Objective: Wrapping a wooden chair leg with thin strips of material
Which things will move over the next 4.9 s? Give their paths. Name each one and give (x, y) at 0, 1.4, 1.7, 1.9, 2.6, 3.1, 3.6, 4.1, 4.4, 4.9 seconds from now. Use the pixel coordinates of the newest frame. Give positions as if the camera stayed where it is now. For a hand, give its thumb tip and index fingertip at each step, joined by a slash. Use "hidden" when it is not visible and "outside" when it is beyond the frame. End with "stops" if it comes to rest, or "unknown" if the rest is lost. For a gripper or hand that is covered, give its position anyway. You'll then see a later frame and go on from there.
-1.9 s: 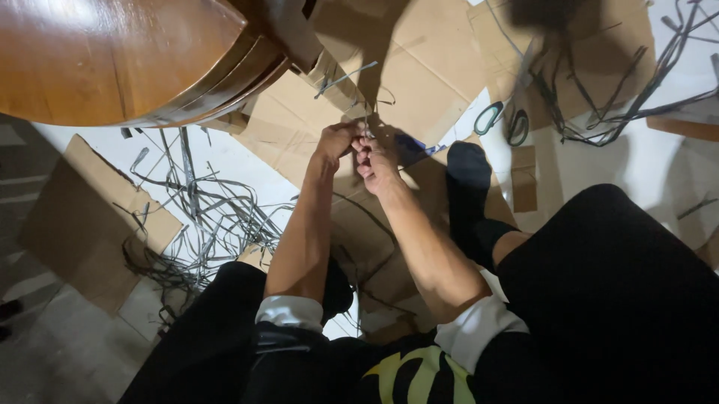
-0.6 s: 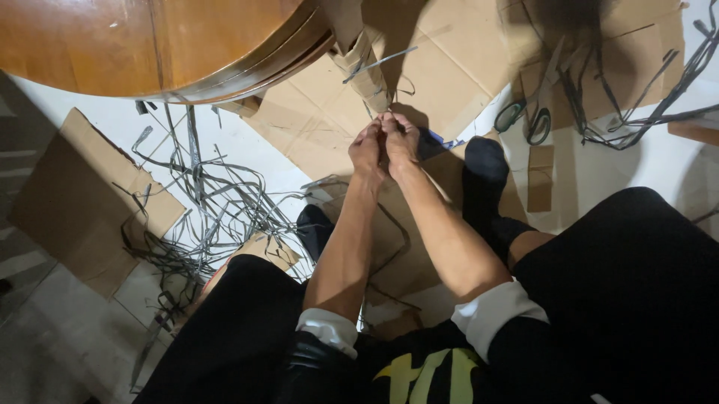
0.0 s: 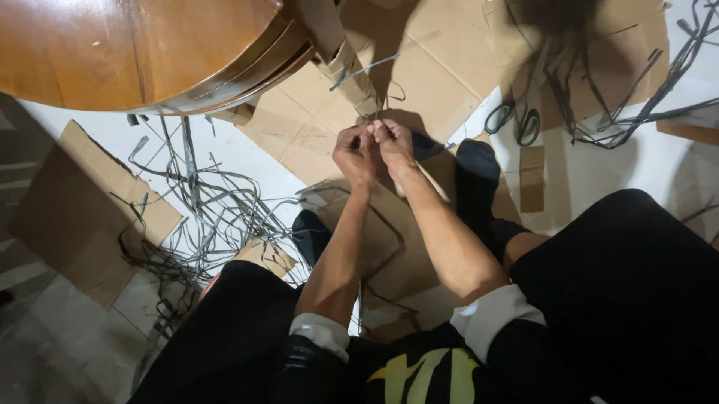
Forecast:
left hand: (371, 126)/(368, 127) (355, 113)/(353, 108) (360, 121)/(357, 121) (360, 117)/(355, 117) (365, 121)/(365, 127) (369, 118)/(363, 124) (371, 116)/(366, 124) (365, 118)/(366, 121) (370, 117)/(366, 119) (360, 115)/(356, 116)
right hand: (376, 120)/(371, 123) (375, 121)/(374, 117) (383, 115)/(378, 114) (385, 109)/(381, 109) (365, 127)/(363, 129) (373, 121)/(374, 121) (368, 123)/(371, 118) (373, 114)/(371, 115) (373, 112)/(372, 114) (377, 107)/(377, 107)

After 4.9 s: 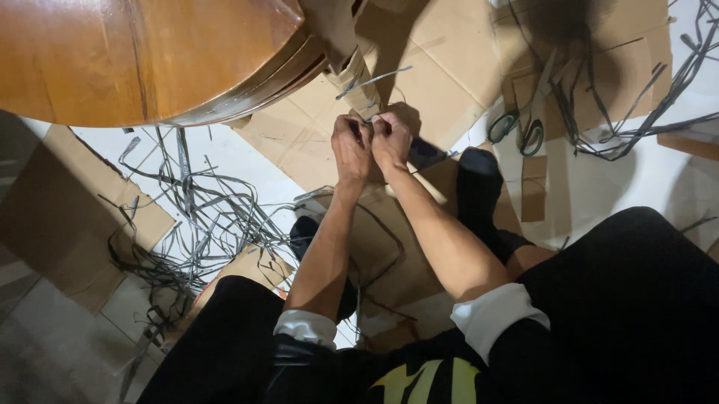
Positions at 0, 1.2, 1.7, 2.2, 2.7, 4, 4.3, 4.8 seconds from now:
left hand: (361, 123)/(357, 125) (360, 127)/(360, 123) (364, 130)/(365, 124) (362, 128)/(362, 126) (359, 124)/(361, 127) (195, 133)/(172, 128) outside (166, 250)/(161, 243)
right hand: (377, 114)/(377, 114) (379, 126)/(381, 122) (378, 121)/(379, 118) (378, 122)/(378, 119) (387, 121)/(383, 121) (446, 74)/(429, 70) (432, 38)/(418, 48) (356, 126)/(346, 110)

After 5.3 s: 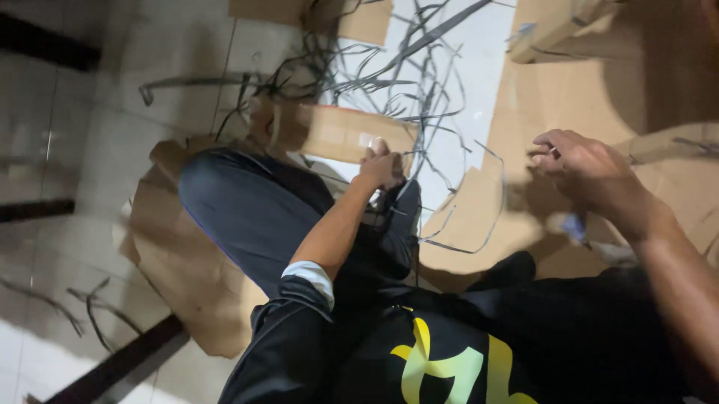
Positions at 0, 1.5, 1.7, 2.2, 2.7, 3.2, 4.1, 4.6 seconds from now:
small cardboard wrapping piece: (261, 121) (267, 101) (262, 105) (275, 79) (273, 78) (480, 169) (547, 220) (682, 246)
long gray tying strip: hidden hidden hidden hidden hidden hidden (439, 9) (605, 114)
left hand: (399, 180)/(398, 163) (346, 113)/(343, 109) (336, 124)/(332, 120) (302, 91)/(303, 92) (276, 105)/(284, 103) (460, 177)/(466, 166) (455, 5)/(457, 13) (605, 103)/(598, 116)
right hand: (556, 173)/(544, 163) (511, 177)/(508, 177) (517, 180)/(516, 179) (494, 199)/(492, 191) (437, 220)/(434, 212) (483, 158)/(479, 147) (520, 220)/(536, 239) (620, 229)/(652, 220)

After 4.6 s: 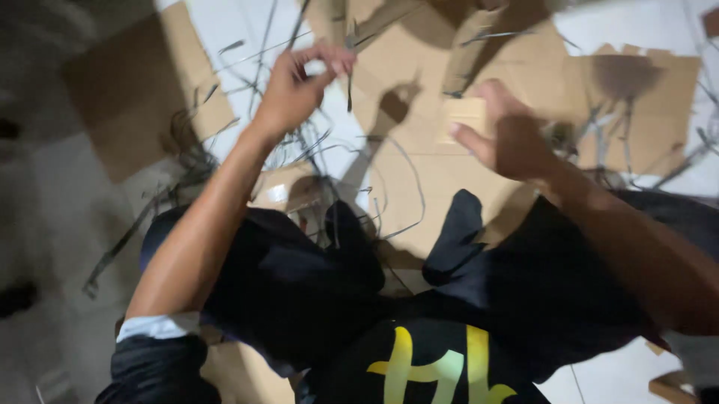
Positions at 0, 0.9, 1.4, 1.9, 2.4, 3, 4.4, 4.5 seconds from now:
small cardboard wrapping piece: (465, 119) (486, 30) (502, 2) (498, 6) (500, 3) (494, 5) (493, 7) (489, 11)
long gray tying strip: (351, 70) (416, 87) (432, 71) (432, 76) (467, 23) (460, 20) (432, 82) (433, 80)
left hand: (343, 63)/(347, 74) (459, 34)/(455, 31) (458, 6)/(451, 1) (452, 6)/outside (479, 28)/(467, 5) (473, 22)/(454, 25) (451, 9)/outside (452, 3)/outside
right hand: (456, 131)/(471, 107) (535, 42)/outside outside outside (501, 17)/outside (478, 7)/outside outside/(535, 2) outside

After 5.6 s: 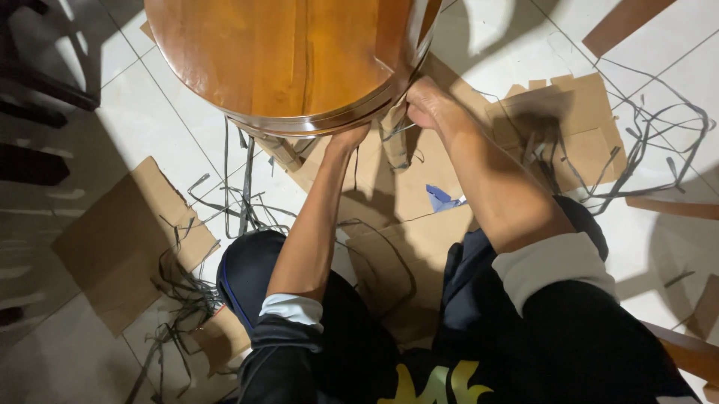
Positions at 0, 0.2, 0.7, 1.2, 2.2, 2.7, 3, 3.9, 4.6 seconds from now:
long gray tying strip: (357, 160) (376, 136) (427, 70) (438, 100) (401, 146) (381, 139) (373, 133) (370, 137) (379, 130)
left hand: (348, 92)/(344, 74) (363, 100)/(359, 82) (365, 115)/(364, 95) (380, 117)/(372, 127) (382, 120)/(374, 130) (385, 137)/(382, 129) (386, 146)/(388, 134) (399, 159)/(401, 170) (361, 131)/(362, 126)
right hand: (376, 88)/(383, 74) (376, 71)/(385, 75) (418, 80)/(418, 82) (415, 101)/(410, 95) (403, 125)/(400, 126) (390, 129)/(384, 129) (386, 125)/(383, 127) (382, 138)/(374, 131) (391, 134)/(386, 127)

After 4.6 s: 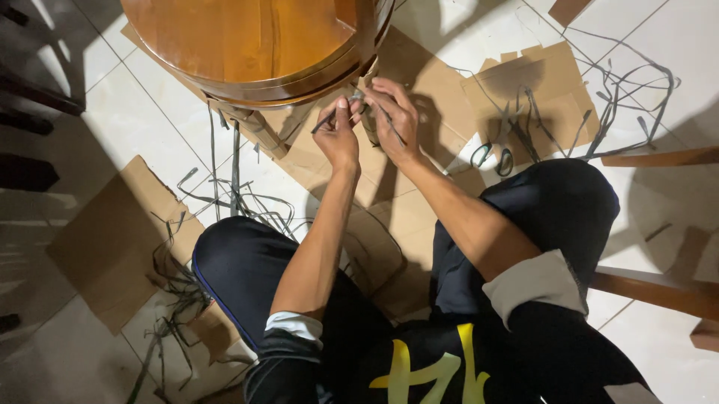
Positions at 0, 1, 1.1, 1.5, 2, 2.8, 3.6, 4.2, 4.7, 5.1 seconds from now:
long gray tying strip: (359, 98) (362, 100) (362, 100) (358, 100) (370, 90) (372, 70) (363, 84) (356, 95) stops
left hand: (342, 103)/(344, 98) (354, 92)/(352, 93) (353, 91)/(352, 93) (350, 91)/(348, 92) (353, 89)/(350, 97) (338, 92)/(322, 75) (330, 74)/(309, 67) (346, 97)/(333, 102) (338, 93)/(337, 91) (339, 92)/(338, 90)
right hand: (370, 98)/(364, 91) (369, 115)/(366, 113) (375, 116)/(371, 115) (368, 122)/(363, 89) (396, 95)/(392, 100) (390, 62)/(395, 58) (385, 28)/(389, 22) (362, 94)/(362, 93) (364, 89)/(366, 92) (369, 91)/(367, 95)

